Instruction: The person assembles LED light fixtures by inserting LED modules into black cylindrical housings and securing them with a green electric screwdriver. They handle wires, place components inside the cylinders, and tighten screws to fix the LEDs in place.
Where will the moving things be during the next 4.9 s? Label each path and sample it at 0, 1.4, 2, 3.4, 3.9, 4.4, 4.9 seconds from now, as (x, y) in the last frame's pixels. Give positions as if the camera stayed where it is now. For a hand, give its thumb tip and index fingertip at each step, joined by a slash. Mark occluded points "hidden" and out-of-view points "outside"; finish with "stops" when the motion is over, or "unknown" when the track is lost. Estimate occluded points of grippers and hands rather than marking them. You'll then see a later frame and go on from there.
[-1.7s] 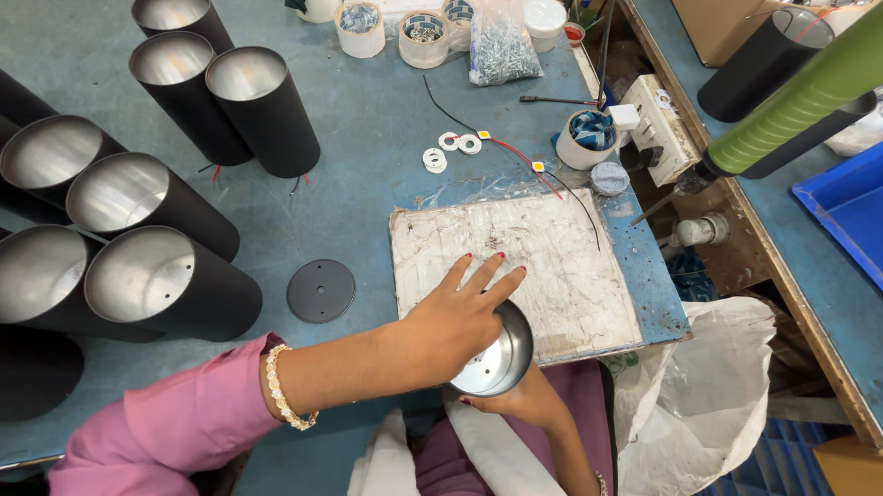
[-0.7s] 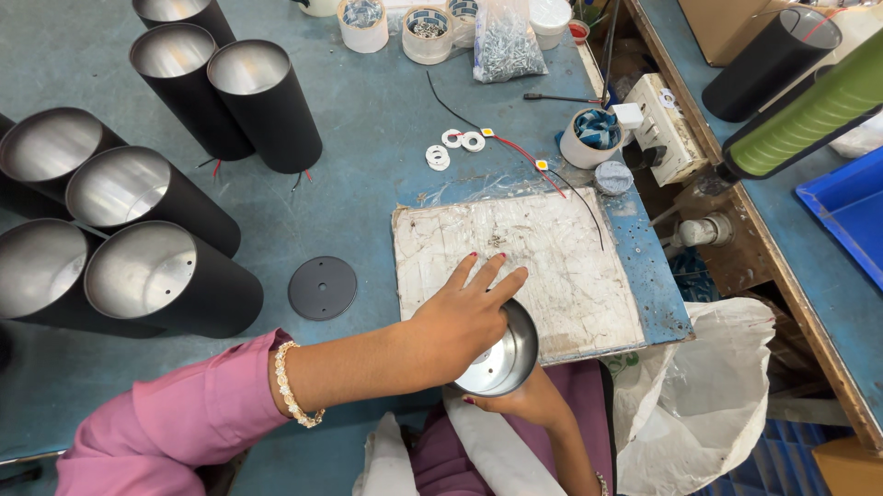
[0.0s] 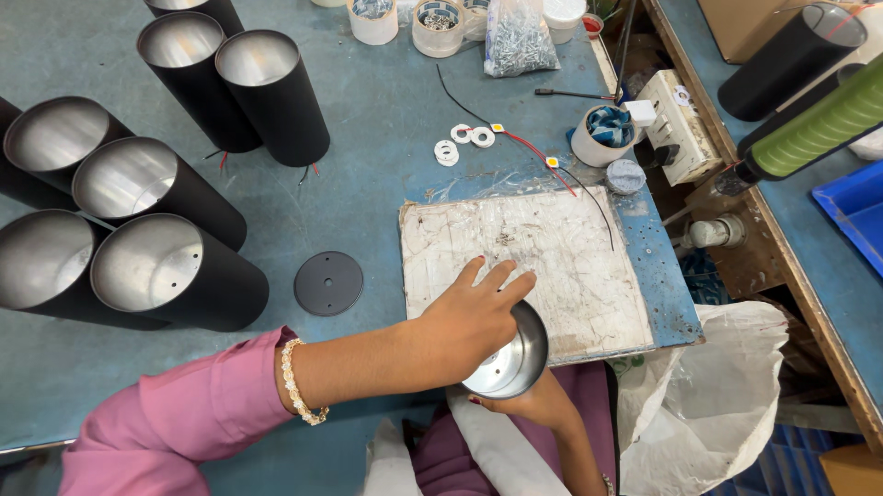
black cylindrical housing: (506, 353) (516, 368) (504, 356) (497, 367) (500, 364) (501, 360) (505, 359)
left hand: (479, 346)/(485, 331) (495, 355)/(503, 333) (477, 348)/(488, 338) stops
right hand: (480, 403)/(481, 350) (489, 408)/(494, 353) (541, 230)/(535, 219) (503, 246)/(509, 242) (587, 257)/(590, 252) (542, 238)/(544, 229) (580, 242)/(574, 231)

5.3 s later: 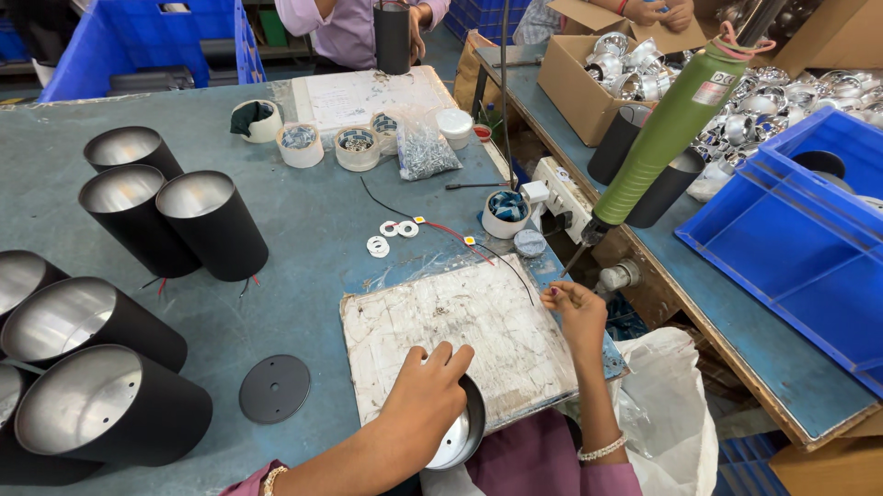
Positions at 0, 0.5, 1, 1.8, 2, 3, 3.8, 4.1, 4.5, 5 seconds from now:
green electric screwdriver: (665, 135) (665, 135) (657, 134) (685, 135) (668, 166) (639, 370) (576, 360) (564, 357) (596, 310) (649, 241)
left hand: (421, 423)/(434, 409) (422, 425)/(432, 409) (422, 424)/(433, 410) (423, 422)/(434, 408) (424, 422)/(433, 407) (442, 420)/(444, 411) (456, 422)/(458, 416) (457, 420)/(459, 416) (451, 412)/(454, 409) (430, 413)/(442, 397)
right hand: (556, 285)/(550, 282) (557, 277)/(554, 276) (549, 277)/(547, 273) (546, 318)/(550, 313) (600, 287)/(594, 270) (791, 372)/(641, 376) (705, 408)/(565, 376) (678, 406)/(547, 377) (729, 332)/(580, 331) (730, 256)/(602, 282)

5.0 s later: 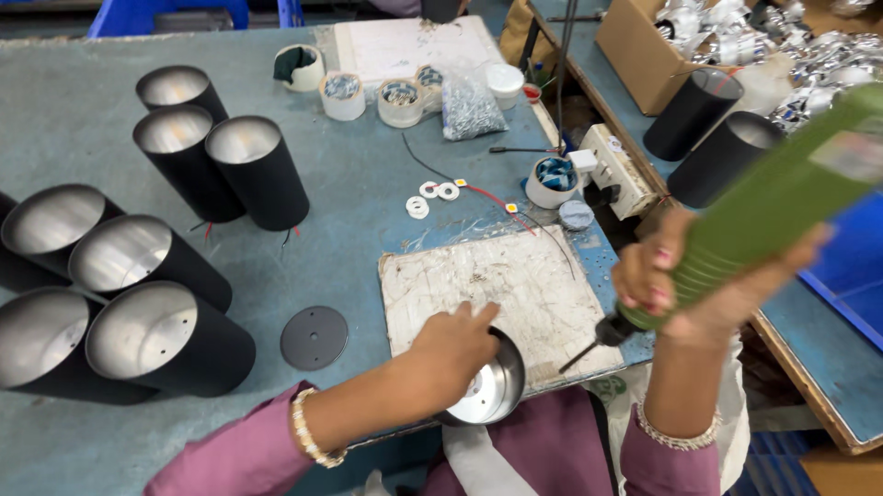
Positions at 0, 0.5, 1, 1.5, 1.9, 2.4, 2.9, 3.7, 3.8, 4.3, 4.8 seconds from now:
black cylindrical housing: (481, 378) (464, 343) (454, 339) (454, 339) (454, 339) (454, 339) (454, 339) (454, 339) (460, 337) (461, 329) (480, 349)
green electric screwdriver: (752, 220) (624, 164) (571, 184) (651, 183) (664, 185) (674, 183) (687, 186) (803, 193) (803, 207) (789, 295) (659, 205)
left hand: (465, 376)/(477, 363) (425, 320)/(455, 305) (445, 391)/(468, 381) (539, 331)/(517, 300) (535, 298)/(527, 294) (530, 297)/(523, 279) (542, 298)/(538, 294) (507, 386)/(419, 344) (506, 367)/(421, 332) (503, 369)/(410, 303) (488, 415)/(435, 296)
right hand: (828, 245)/(669, 262) (670, 186)/(571, 197) (602, 202)/(527, 206) (700, 201)/(597, 210) (712, 207)/(607, 212) (720, 206)/(614, 209) (741, 210)/(623, 213) outside/(735, 250) outside/(742, 264) outside/(785, 296) (751, 264)/(581, 264)

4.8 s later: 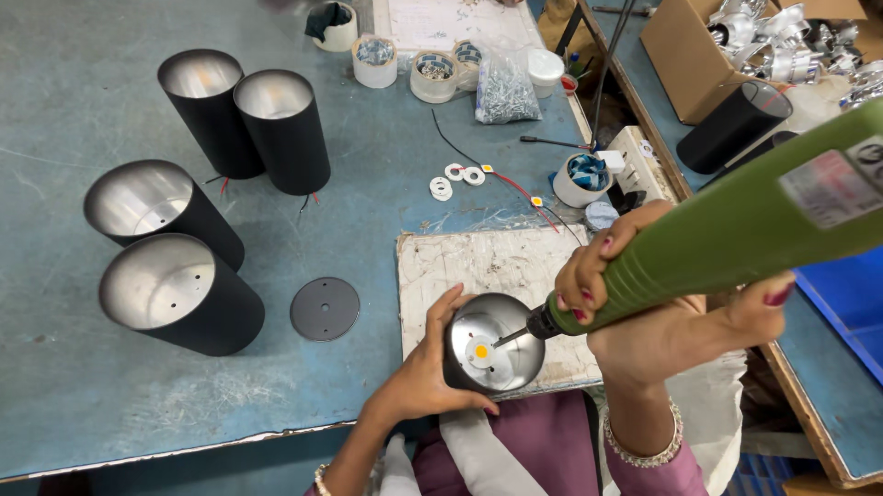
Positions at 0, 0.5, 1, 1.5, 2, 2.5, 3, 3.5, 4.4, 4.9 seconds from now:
black cylindrical housing: (493, 344) (494, 345) (500, 352) (499, 351) (495, 348) (496, 352) (490, 351) (487, 336) (325, 130) (321, 116)
green electric screwdriver: hidden (563, 203) (508, 184) (438, 172) (518, 226) (453, 182) (436, 182) hidden (763, 370) (859, 359)
left hand: (495, 412)/(454, 285) (491, 410)/(453, 299) (495, 415)/(461, 305) (495, 411)/(466, 305) (493, 410)/(464, 302) (492, 413)/(466, 306) (493, 411)/(466, 305) (487, 395)/(460, 296) (370, 142)/(271, 112) (354, 200)/(277, 160)
right hand: (820, 304)/(624, 277) (774, 299)/(604, 269) (765, 346)/(605, 292) (736, 318)/(585, 294) (783, 310)/(584, 290) (734, 300)/(558, 293) (690, 358)/(534, 320) (814, 271)/(632, 261) (787, 304)/(702, 301) (853, 330)/(722, 309)

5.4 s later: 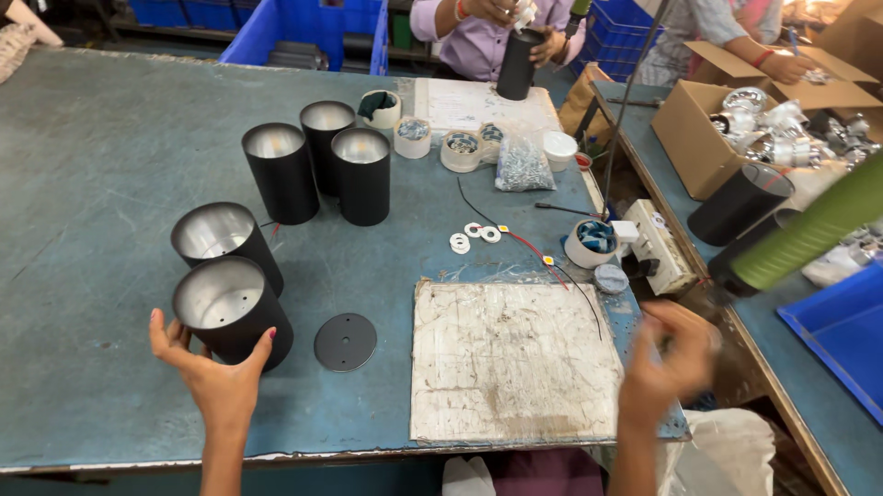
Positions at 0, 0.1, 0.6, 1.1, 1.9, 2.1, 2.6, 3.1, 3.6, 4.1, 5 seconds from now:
black cylindrical housing: (232, 314) (235, 311) (240, 322) (502, 370) (506, 365) (506, 365) (506, 365) (501, 405) (504, 401) stops
LED module with red and black wires: (502, 229) (502, 229) (503, 228) (523, 210) (523, 349) (524, 309) (516, 308) (496, 368) (518, 359) (513, 342) (525, 341)
left hand: (273, 333)/(154, 316) (277, 328)/(158, 307) (284, 344)/(198, 306) (517, 426)/(474, 327) (379, 350)/(386, 332) (406, 336)/(409, 327) (493, 358)/(482, 355) (478, 395)/(473, 387) (488, 390)/(481, 383) (480, 391)/(482, 383) (495, 392)/(494, 386)
right hand: (647, 323)/(651, 316) (582, 284)/(589, 272) (541, 258)/(546, 260) (562, 229)/(568, 234) (693, 405)/(684, 384) (649, 385)/(645, 364) (580, 382)/(580, 365) (536, 425)/(531, 407) (521, 412)/(524, 400) stops

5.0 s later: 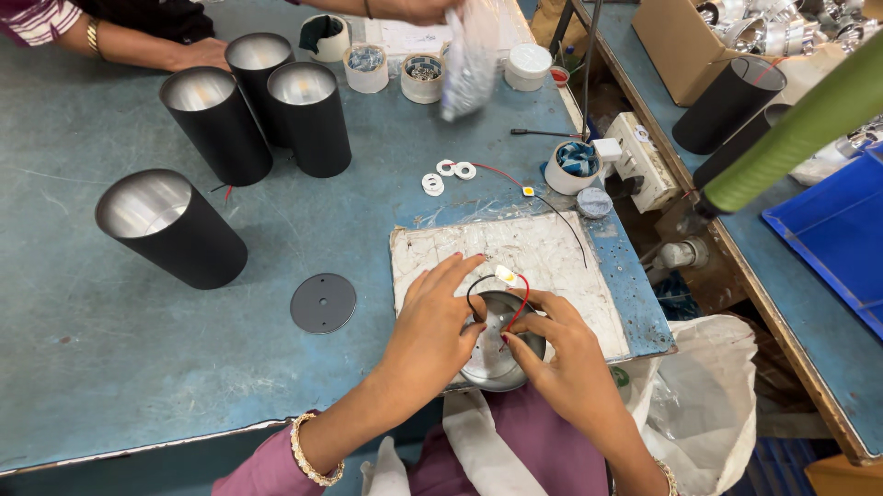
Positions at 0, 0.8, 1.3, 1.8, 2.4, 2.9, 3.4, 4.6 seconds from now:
black cylindrical housing: (494, 342) (498, 329) (499, 320) (504, 318) (494, 298) (463, 308) stops
LED module with red and black wires: (506, 276) (528, 255) (505, 255) (528, 254) (508, 247) (465, 264) (455, 271) (457, 275)
left hand: (481, 330)/(479, 324) (468, 319)/(475, 305) (470, 326)/(488, 291) (489, 307)/(490, 302) (464, 291)/(468, 282) (455, 294)/(446, 284) (450, 285)/(451, 269) (443, 285)/(447, 275)
right hand: (511, 343)/(512, 327) (512, 327)/(516, 311) (534, 315)/(535, 303) (536, 303)/(539, 295) (534, 271)/(524, 268) (496, 285)/(495, 276) (490, 304)/(496, 302) (477, 295)/(480, 287)

